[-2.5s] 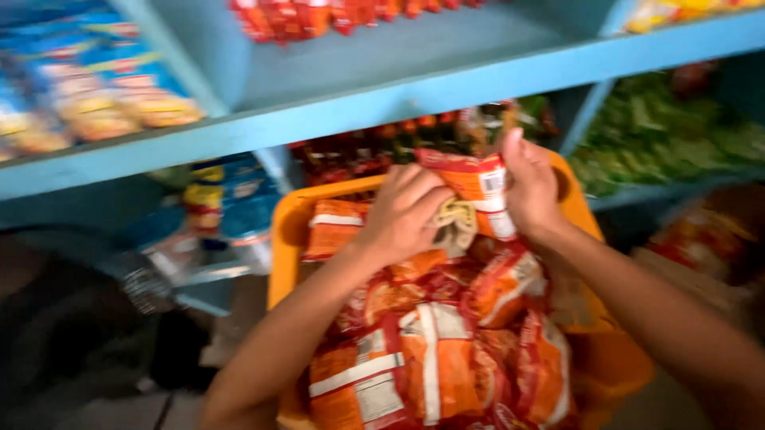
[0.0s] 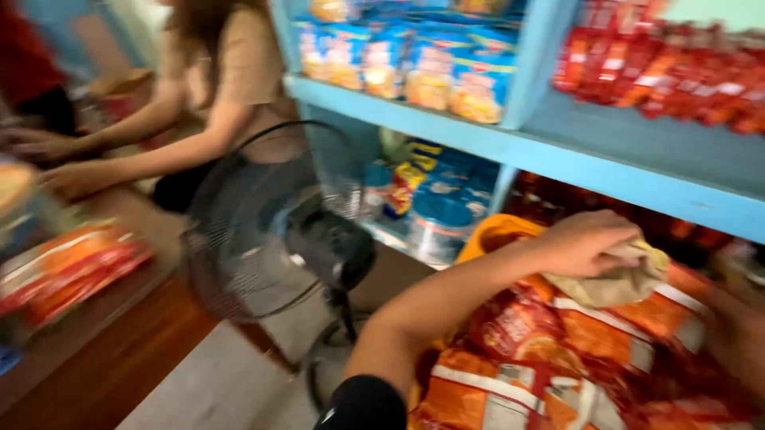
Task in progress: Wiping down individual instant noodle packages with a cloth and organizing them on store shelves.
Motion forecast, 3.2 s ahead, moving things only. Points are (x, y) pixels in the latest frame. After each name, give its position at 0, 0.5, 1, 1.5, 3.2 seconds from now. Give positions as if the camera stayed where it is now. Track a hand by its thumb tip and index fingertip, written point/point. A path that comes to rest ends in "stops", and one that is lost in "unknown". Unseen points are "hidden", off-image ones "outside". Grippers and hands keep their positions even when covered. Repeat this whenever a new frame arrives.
pale yellow cloth: (616, 277) (627, 312) (611, 311) (603, 305) (602, 255)
red-orange pancit canton noodle packet: (663, 305) (665, 322) (676, 319) (669, 312) (624, 332)
left hand: (632, 271)/(637, 249) (640, 301)/(674, 291) (629, 306)/(642, 292) (621, 294)/(627, 282) (680, 301)/(705, 276)
right hand: (723, 332)/(720, 297) (697, 328)/(703, 315) (711, 327)/(728, 326) (712, 325)/(732, 329) unknown

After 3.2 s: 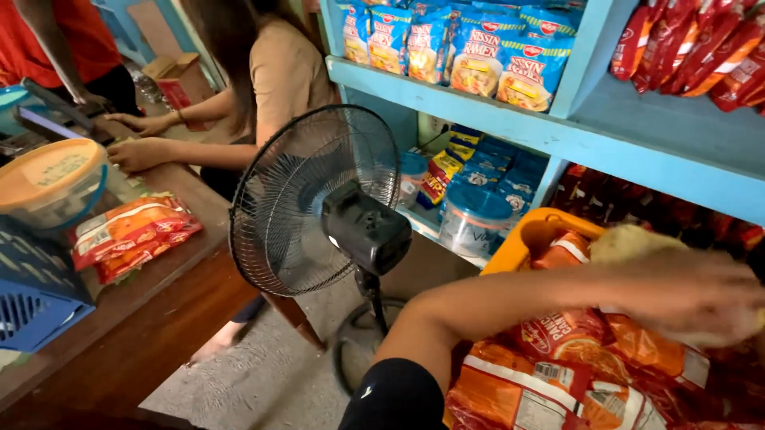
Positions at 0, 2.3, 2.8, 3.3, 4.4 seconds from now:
pale yellow cloth: (639, 253) (627, 265) (594, 294) (744, 344) (683, 329)
red-orange pancit canton noodle packet: (657, 334) hidden hidden outside (750, 364)
left hand: (725, 307)/(756, 282) (658, 262)/(664, 230) (704, 256)/(695, 241) outside (758, 324)/(745, 287)

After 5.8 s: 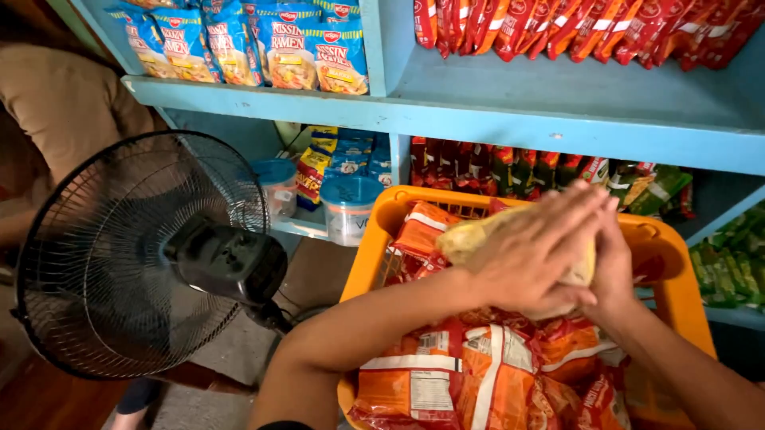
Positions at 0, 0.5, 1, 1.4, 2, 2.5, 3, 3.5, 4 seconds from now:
pale yellow cloth: (520, 245) (511, 239) (523, 248) (510, 244) (506, 245) (507, 254) (552, 242) (533, 232) (544, 228)
red-orange pancit canton noodle packet: (556, 248) (574, 248) (552, 245) (569, 250) (566, 251) (559, 242) (587, 243) (569, 246) (583, 246)
left hand: (595, 304)/(607, 207) (567, 239)/(541, 156) (597, 317)/(620, 227) (583, 254)/(554, 167) (567, 234)/(531, 155) (576, 269)/(555, 182) (589, 306)/(604, 216) (575, 249)/(563, 184) (593, 279)/(594, 203)
right hand: (620, 200)/(565, 200) (661, 201)/(575, 203) (627, 212)/(586, 204) (645, 203)/(584, 206) (637, 202)/(568, 205) (554, 233)/(549, 234) (610, 213)/(578, 201) (616, 202)/(564, 202) (630, 201)/(573, 202)

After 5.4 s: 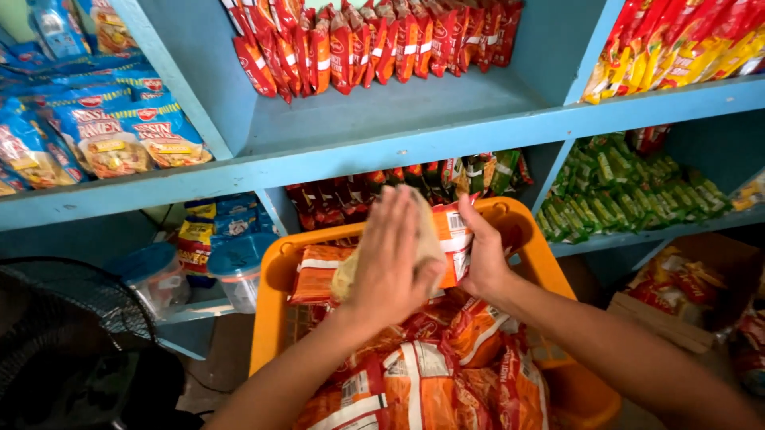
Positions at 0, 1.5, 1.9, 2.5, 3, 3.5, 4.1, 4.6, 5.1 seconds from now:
pale yellow cloth: (400, 245) (344, 228) (397, 257) (406, 258) (398, 235) (413, 252) (414, 252) (425, 258) (435, 247)
red-orange pancit canton noodle packet: (445, 241) (400, 213) (439, 206) (418, 230) (430, 255) (442, 244) (438, 226) (445, 221) (452, 223)
left hand: (435, 255)/(403, 195) (344, 215)/(330, 206) (417, 273)/(426, 254) (469, 290)/(451, 226) (417, 243)/(390, 188) (461, 292)/(444, 225) (475, 324)/(476, 273) (476, 315)/(481, 265) (455, 276)/(421, 205)
right hand: (467, 196)/(430, 211) (474, 185)/(425, 216) (495, 175)/(436, 174) (457, 204)/(415, 221) (462, 204)/(420, 217) (471, 200)/(431, 212) (483, 198)/(435, 219) (494, 190)/(454, 204) (489, 189)/(448, 191)

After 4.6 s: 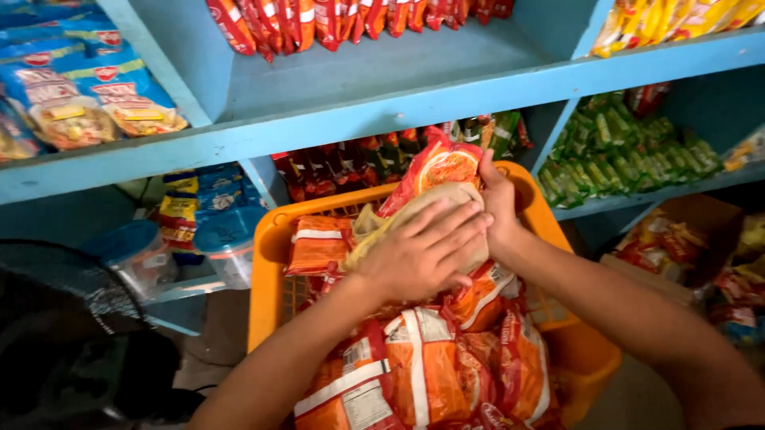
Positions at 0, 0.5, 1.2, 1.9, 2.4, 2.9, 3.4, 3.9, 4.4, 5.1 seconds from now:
pale yellow cloth: (421, 225) (432, 212) (389, 222) (393, 229) (388, 225) (384, 226) (380, 225) (387, 231) stops
red-orange pancit canton noodle packet: (440, 185) (447, 187) (441, 206) (437, 212) (433, 220) (427, 223) (417, 225) (428, 234) (426, 232) (429, 225)
left hand: (476, 281)/(481, 230) (454, 242)/(417, 166) (384, 181)/(389, 189) (415, 197)/(405, 181) (405, 198)/(408, 194) (403, 198)/(400, 183) (385, 181)/(390, 178) (420, 228)/(404, 187) (415, 216)/(408, 198) (412, 198)/(401, 189)
right hand: (492, 150)/(449, 167) (488, 148)/(443, 152) (480, 155)/(436, 162) (466, 160)/(431, 171) (448, 178)/(429, 187) (426, 201)/(429, 225) (419, 208)/(433, 235) (430, 205)/(440, 230) (423, 203)/(435, 231) (425, 202)/(426, 219)

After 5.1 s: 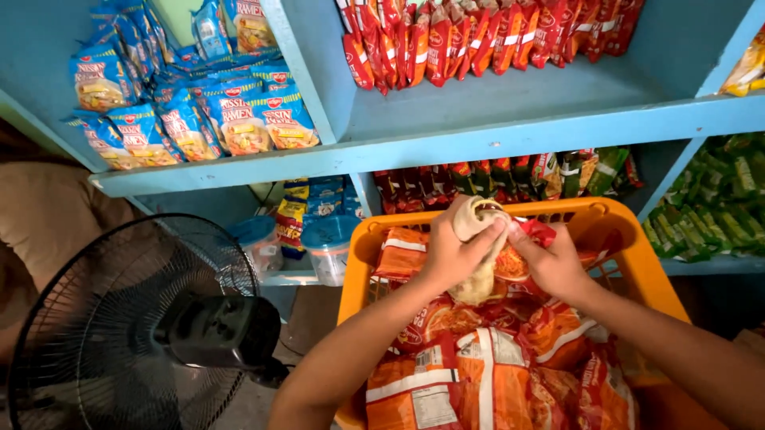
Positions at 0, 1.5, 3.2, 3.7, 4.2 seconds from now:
red-orange pancit canton noodle packet: (514, 251) (536, 229) hidden hidden (525, 244)
left hand: (501, 223)/(491, 214) (504, 266)/(498, 232) (491, 231)/(487, 213) (499, 258)/(485, 217) (494, 240)/(487, 218)
right hand: (512, 231)/(511, 246) (576, 186)/(536, 187) unknown

